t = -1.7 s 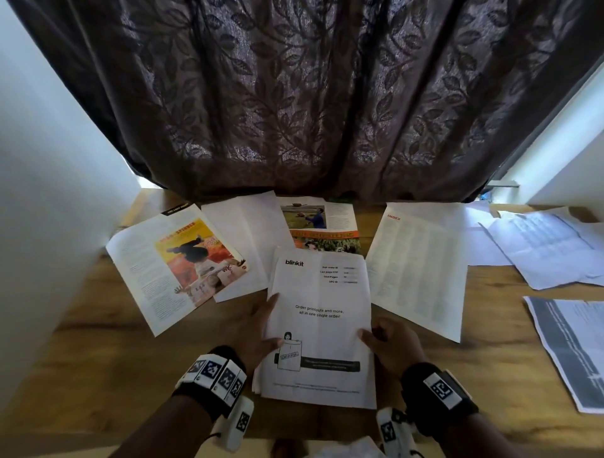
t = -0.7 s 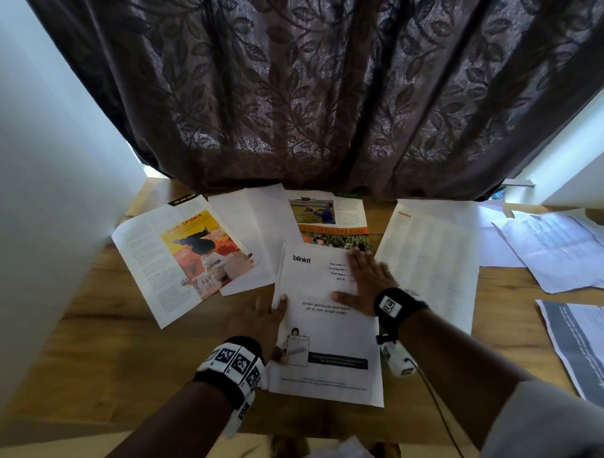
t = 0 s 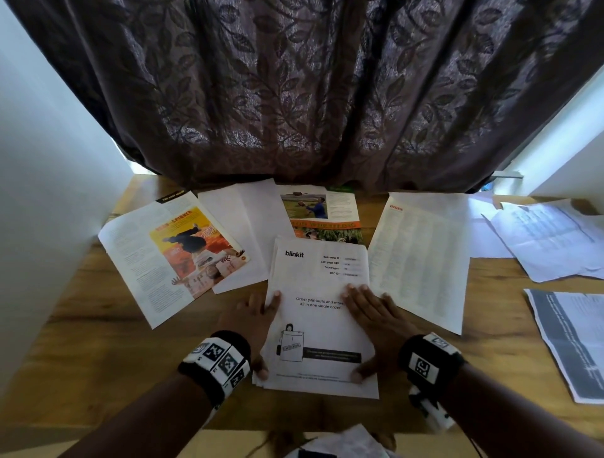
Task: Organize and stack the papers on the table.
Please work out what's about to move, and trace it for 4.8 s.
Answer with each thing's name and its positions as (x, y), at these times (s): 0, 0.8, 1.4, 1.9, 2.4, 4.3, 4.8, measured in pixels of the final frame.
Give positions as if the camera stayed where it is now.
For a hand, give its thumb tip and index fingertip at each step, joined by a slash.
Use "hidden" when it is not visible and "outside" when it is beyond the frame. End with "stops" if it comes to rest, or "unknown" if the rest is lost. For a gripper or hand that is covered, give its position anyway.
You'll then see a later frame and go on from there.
dark-banded sheet marked 2945: (574, 342) (574, 342) (574, 342) (571, 348) (569, 310) (320, 315) (318, 318)
left hand: (263, 378)/(278, 291) (328, 297)/(314, 254) (517, 302)/(516, 285) (551, 307)/(545, 286) (532, 291)/(536, 290) (287, 319)/(281, 276) unknown
right hand: (348, 377)/(348, 294) (392, 337)/(414, 273) outside outside outside (353, 286)/(369, 256) (290, 271)/(292, 248)

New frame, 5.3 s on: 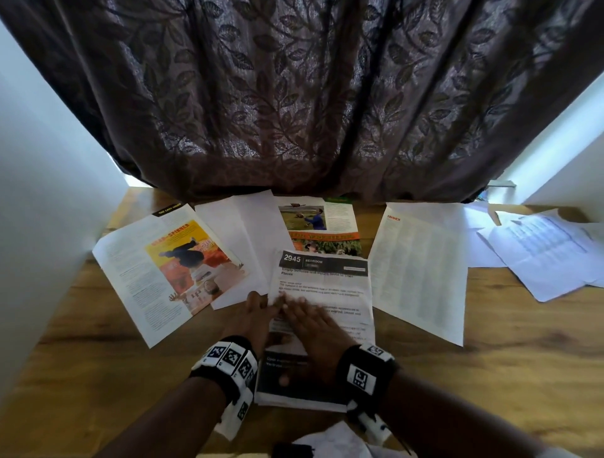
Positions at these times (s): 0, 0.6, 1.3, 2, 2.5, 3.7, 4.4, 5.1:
white sheet with long blue table: (543, 253) (543, 253) (543, 253) (543, 253) (551, 252) (369, 279) (323, 327) (322, 327)
left hand: (293, 319)/(279, 290) (331, 397)/(334, 309) (305, 358)/(291, 287) (451, 301)/(442, 277) (480, 294)/(464, 273) (341, 293)/(340, 278) (284, 319)/(276, 288) (289, 340)/(275, 289)
right hand: (279, 372)/(286, 306) (341, 369)/(345, 294) (341, 363)/(344, 293) (513, 295)/(534, 271) (536, 290)/(534, 288) (416, 290)/(412, 285) (364, 314)/(364, 301) (360, 307)/(379, 282)

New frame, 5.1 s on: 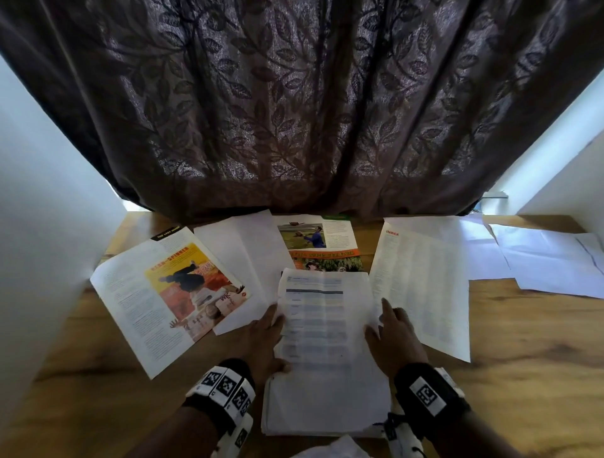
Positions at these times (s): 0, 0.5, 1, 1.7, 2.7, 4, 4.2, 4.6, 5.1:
white sheet with long blue table: (327, 348) (323, 349) (330, 328) (330, 328) (330, 328) (330, 328) (330, 328) hidden hidden
white sheet with short yellow table: (552, 260) (552, 260) (552, 260) (552, 260) (552, 260) (405, 313) (383, 323) (330, 347) (325, 348)
left hand: (295, 363)/(278, 310) (294, 377)/(281, 303) (290, 392)/(279, 303) (302, 428)/(286, 322) (500, 300)/(471, 279) (426, 308)/(409, 287) (381, 335)/(363, 308) (300, 349)/(288, 325) (295, 375)/(280, 324)
right hand: (365, 325)/(383, 298) (302, 369)/(301, 295) (379, 407)/(357, 314) (381, 405)/(357, 315) (534, 293)/(548, 264) (507, 322)/(493, 312) (463, 308)/(460, 290) (385, 346)/(384, 322) (375, 349)/(373, 328)

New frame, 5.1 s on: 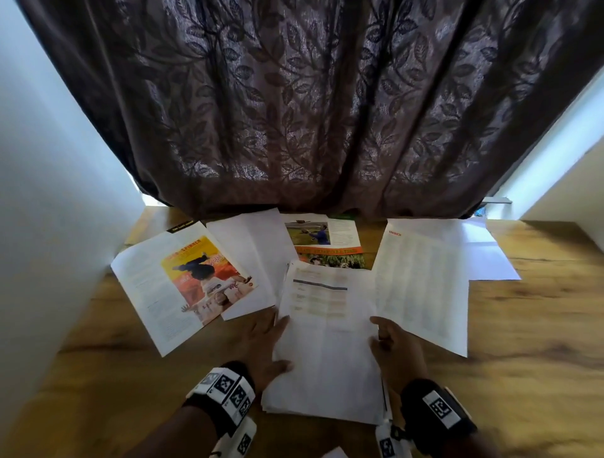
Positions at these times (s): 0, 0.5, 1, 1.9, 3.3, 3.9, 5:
white sheet with short yellow table: (326, 340) (325, 340) (330, 343) (329, 340) (328, 341) (329, 345) (342, 339)
left hand: (295, 360)/(283, 313) (297, 372)/(287, 316) (294, 373)/(288, 316) (293, 384)/(287, 318) (293, 342)/(275, 304) (295, 377)/(301, 309) (300, 373)/(293, 311)
right hand: (372, 340)/(371, 320) (344, 326)/(350, 297) (306, 314)/(325, 273) (360, 400)/(369, 315) (379, 323)/(380, 327) (296, 330)/(296, 279) (374, 391)/(382, 320)

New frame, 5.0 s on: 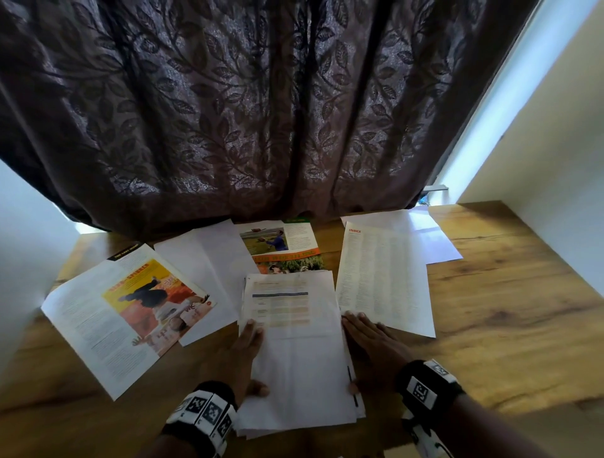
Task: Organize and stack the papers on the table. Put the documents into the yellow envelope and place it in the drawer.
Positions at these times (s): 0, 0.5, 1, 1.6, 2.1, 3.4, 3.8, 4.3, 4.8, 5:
yellow and white blinkit envelope: hidden hidden hidden hidden hidden outside outside (507, 359) (341, 220) (350, 246)
left hand: (270, 385)/(257, 323) (271, 381)/(251, 321) (277, 360)/(243, 326) (307, 342)/(272, 306) (363, 403)/(360, 370) outside outside unknown
right hand: (343, 389)/(344, 317) (370, 354)/(367, 300) (476, 380)/(472, 363) (463, 377)/(465, 356) (465, 434)/(420, 425) outside outside outside (530, 449)/(520, 421) (536, 384)/(534, 354)

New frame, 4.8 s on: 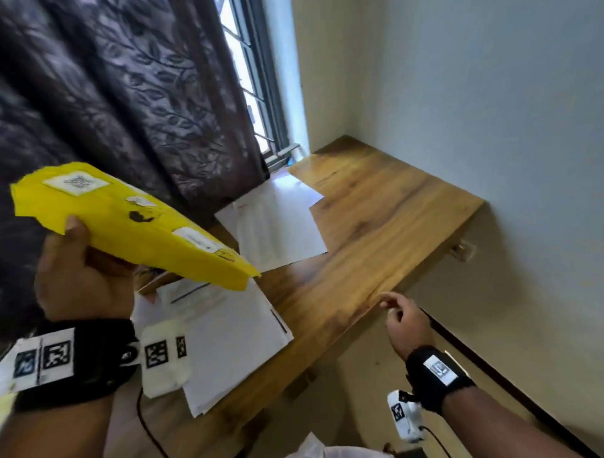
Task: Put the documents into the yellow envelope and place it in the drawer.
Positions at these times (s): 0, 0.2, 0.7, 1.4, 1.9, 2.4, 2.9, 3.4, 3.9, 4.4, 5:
stack of white papers: (226, 340) (226, 340) (226, 340) (226, 340) (226, 340) (225, 324) (205, 283) (189, 288) (168, 287) (137, 293) (224, 249)
white sheet with short yellow table: (226, 340) (226, 340) (226, 340) (226, 340) (226, 340) (225, 324) (205, 283) (191, 291) (168, 287) (137, 293) (224, 249)
yellow and white blinkit envelope: (137, 225) (129, 245) (10, 324) (47, 423) (43, 439) stops
left hand: (57, 216)/(87, 210) (43, 231)/(46, 212) outside (98, 390)/(96, 373) (164, 351)/(154, 349) (205, 330)/(185, 343) (182, 316)/(165, 301) (168, 318)/(151, 306) (138, 313)/(139, 314) (106, 316)/(107, 320) (132, 334)/(92, 347)
right hand: (392, 312)/(376, 297) (319, 269)/(318, 248) (136, 330)/(135, 330) (226, 326)/(217, 325) (252, 318)/(246, 301) (253, 318)/(245, 300) (226, 276)/(229, 261) (212, 292)/(213, 276) (202, 296)/(209, 290) (175, 292)/(177, 267) (248, 256)/(252, 240)

